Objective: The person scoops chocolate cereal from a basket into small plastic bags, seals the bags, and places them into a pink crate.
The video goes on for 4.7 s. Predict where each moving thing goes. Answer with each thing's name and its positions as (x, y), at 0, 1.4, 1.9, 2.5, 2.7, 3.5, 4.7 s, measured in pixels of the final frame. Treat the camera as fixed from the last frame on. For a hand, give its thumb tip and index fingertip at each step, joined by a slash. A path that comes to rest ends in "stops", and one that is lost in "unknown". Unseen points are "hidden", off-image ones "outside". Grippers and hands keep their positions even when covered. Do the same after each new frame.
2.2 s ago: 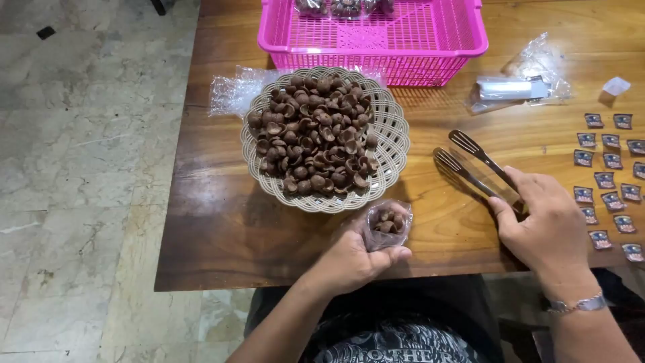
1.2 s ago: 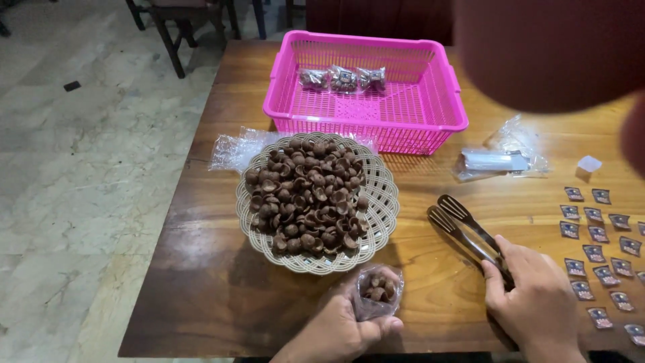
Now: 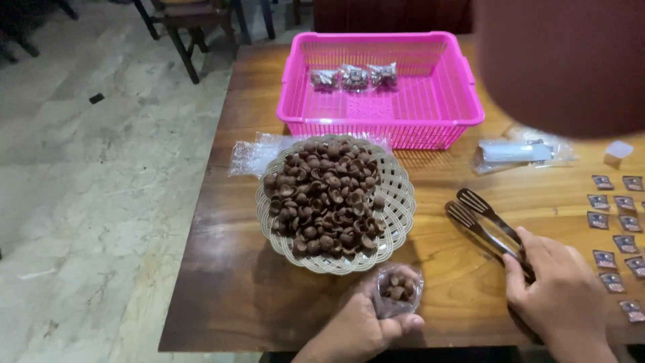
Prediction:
metal tongs with slotted tips: (491, 236) (488, 233) (453, 213) (428, 200) (439, 200) (444, 205) (454, 216)
right hand: (513, 259)/(520, 230) (506, 257)/(514, 231) (470, 235)/(466, 195) (445, 215)/(432, 189) (454, 216)/(444, 194) (464, 216)/(445, 195) (467, 232)/(452, 198)

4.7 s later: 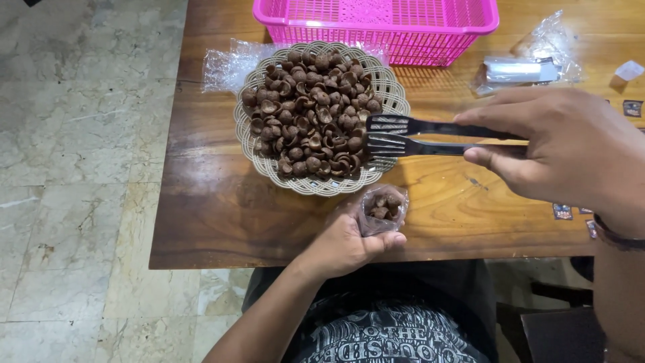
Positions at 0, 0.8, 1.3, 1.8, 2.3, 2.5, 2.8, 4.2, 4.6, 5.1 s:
metal tongs with slotted tips: (456, 138) (489, 178) (492, 146) (515, 128) hidden hidden hidden hidden hidden hidden
small clear plastic bag of chocolate cereal: (383, 210) (381, 209) (391, 219) (446, 236) (457, 56) (434, 37) (420, 42) (412, 16) (407, 16) outside
left hand: (401, 239)/(396, 205) (401, 239)/(397, 192) (410, 249)/(413, 216) (467, 282)/(473, 208) (507, 100)/(507, 4) (424, 11)/outside (400, 2)/outside (441, 63)/outside (433, 68)/outside outside
right hand: (468, 154)/(456, 118) (513, 199)/(493, 156) (503, 164)/(512, 139) (506, 167)/(538, 109) (491, 42)/(486, 33) (454, 13)/outside (434, 12)/outside (426, 31)/(422, 32) (423, 20)/(414, 8) (426, 27)/outside

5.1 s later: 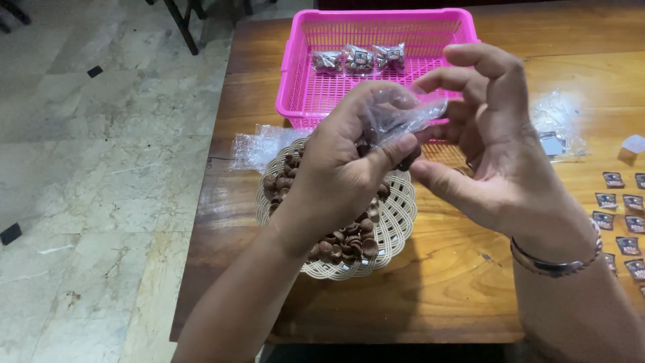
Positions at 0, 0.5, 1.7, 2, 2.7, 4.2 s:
small clear plastic bag of chocolate cereal: (397, 129) (381, 131) (353, 190) (349, 189) (352, 172) (384, 174)
left hand: (417, 141)/(413, 110) (408, 130)/(399, 104) (376, 155)/(374, 132) (364, 121)/(351, 120) (332, 124)/(324, 113) (387, 149)/(383, 138)
right hand: (411, 166)/(452, 62) (383, 181)/(390, 96) (374, 224)/(374, 219) (374, 224)/(371, 217) (380, 216)/(372, 211) (558, 292)/outside

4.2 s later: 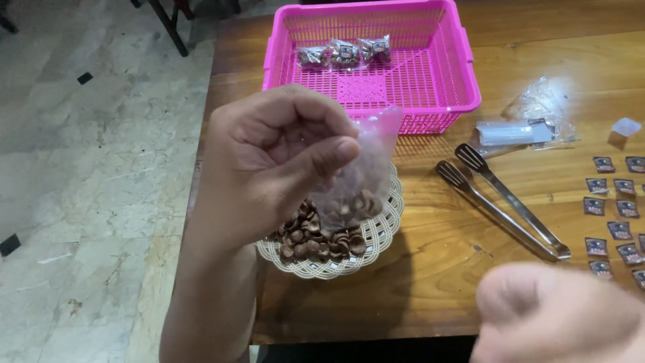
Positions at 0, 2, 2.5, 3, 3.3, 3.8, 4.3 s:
small clear plastic bag of chocolate cereal: (355, 173) (347, 168) (350, 175) (341, 172) (343, 165) (341, 164) (352, 167)
left hand: (355, 148)/(351, 137) (353, 138)/(347, 121) (359, 146)/(350, 130) (340, 120)/(333, 108) (326, 112)/(324, 91) (309, 92)/(280, 80) (324, 120)/(325, 82)
right hand: (532, 286)/(617, 192) outside (379, 173)/(388, 93) (368, 161)/(379, 112) (367, 149)/(374, 130) (372, 149)/(376, 114) (379, 144)/(383, 118)

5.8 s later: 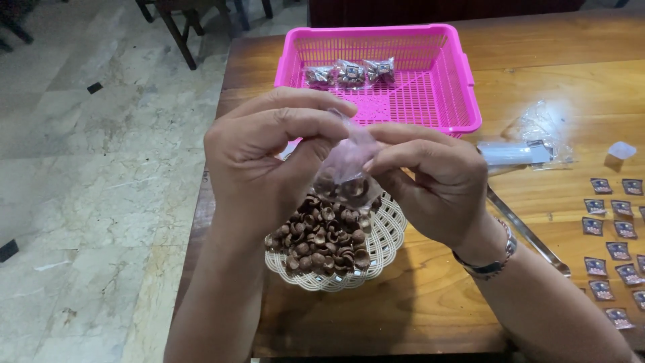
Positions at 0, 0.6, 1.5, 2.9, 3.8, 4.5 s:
small clear plastic bag of chocolate cereal: (348, 166) (354, 145) (360, 147) (366, 150) (369, 161) (374, 177)
left hand: (335, 121)/(348, 129) (343, 117)/(344, 94) (360, 124)/(340, 83) (358, 136)/(373, 90) (370, 151)/(377, 153) (369, 149)/(377, 138)
right hand: (369, 167)/(367, 167) (373, 152)/(379, 149) (377, 145)/(379, 138) (381, 154)/(399, 131) (381, 166)/(378, 148) (388, 155)/(395, 144)

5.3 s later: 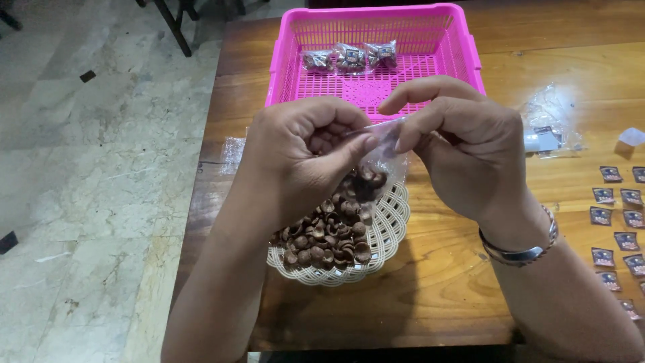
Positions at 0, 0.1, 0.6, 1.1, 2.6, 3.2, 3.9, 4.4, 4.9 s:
small clear plastic bag of chocolate cereal: (377, 161) (379, 158) (370, 152) (375, 143) (375, 129) (382, 115) (395, 132) (435, 358) (433, 290)
left hand: (377, 147)/(373, 139) (375, 143)/(370, 137) (373, 127)/(366, 120) (377, 144)/(379, 115) (381, 158)/(386, 89) (380, 135)/(379, 83) (386, 156)/(386, 106) outside/(441, 344) (421, 294)/(432, 277)
right hand: (384, 133)/(396, 152) (401, 117)/(400, 123) (389, 130)/(405, 78) (392, 127)/(409, 106) (396, 132)/(388, 133) (386, 129)/(406, 89) (404, 152)/(421, 107) (447, 343)/(445, 313) (448, 304)/(449, 268)

